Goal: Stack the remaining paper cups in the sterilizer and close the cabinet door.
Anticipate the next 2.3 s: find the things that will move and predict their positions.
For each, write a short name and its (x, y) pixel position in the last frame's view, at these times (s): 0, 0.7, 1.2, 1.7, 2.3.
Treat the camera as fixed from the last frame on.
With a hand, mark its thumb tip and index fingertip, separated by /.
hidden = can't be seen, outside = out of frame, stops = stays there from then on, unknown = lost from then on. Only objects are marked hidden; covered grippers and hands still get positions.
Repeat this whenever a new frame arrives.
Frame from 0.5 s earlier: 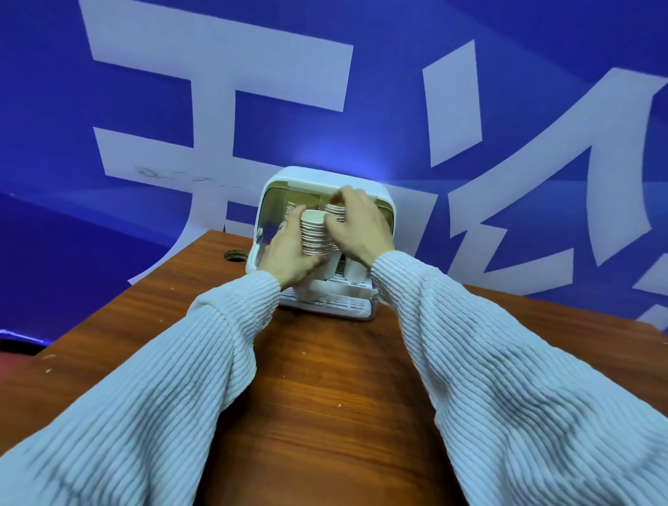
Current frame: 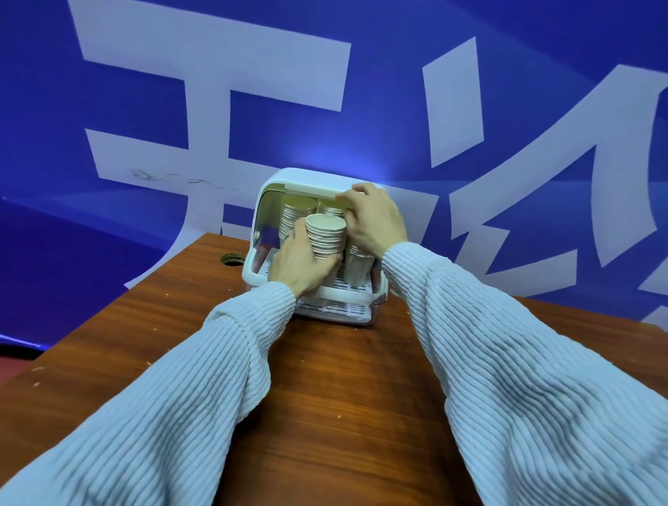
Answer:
clear sterilizer door with white handle: (316, 191) (316, 194) (316, 207) (318, 215) (316, 226)
left hand: (339, 253)/(308, 222) (346, 256)/(303, 214) (333, 251)/(300, 244) (313, 267)/(297, 256) (320, 290)/(310, 273)
right hand: (350, 210)/(340, 197) (356, 212)/(340, 206) (358, 225)/(338, 229) (350, 235)/(340, 218) (341, 250)/(333, 246)

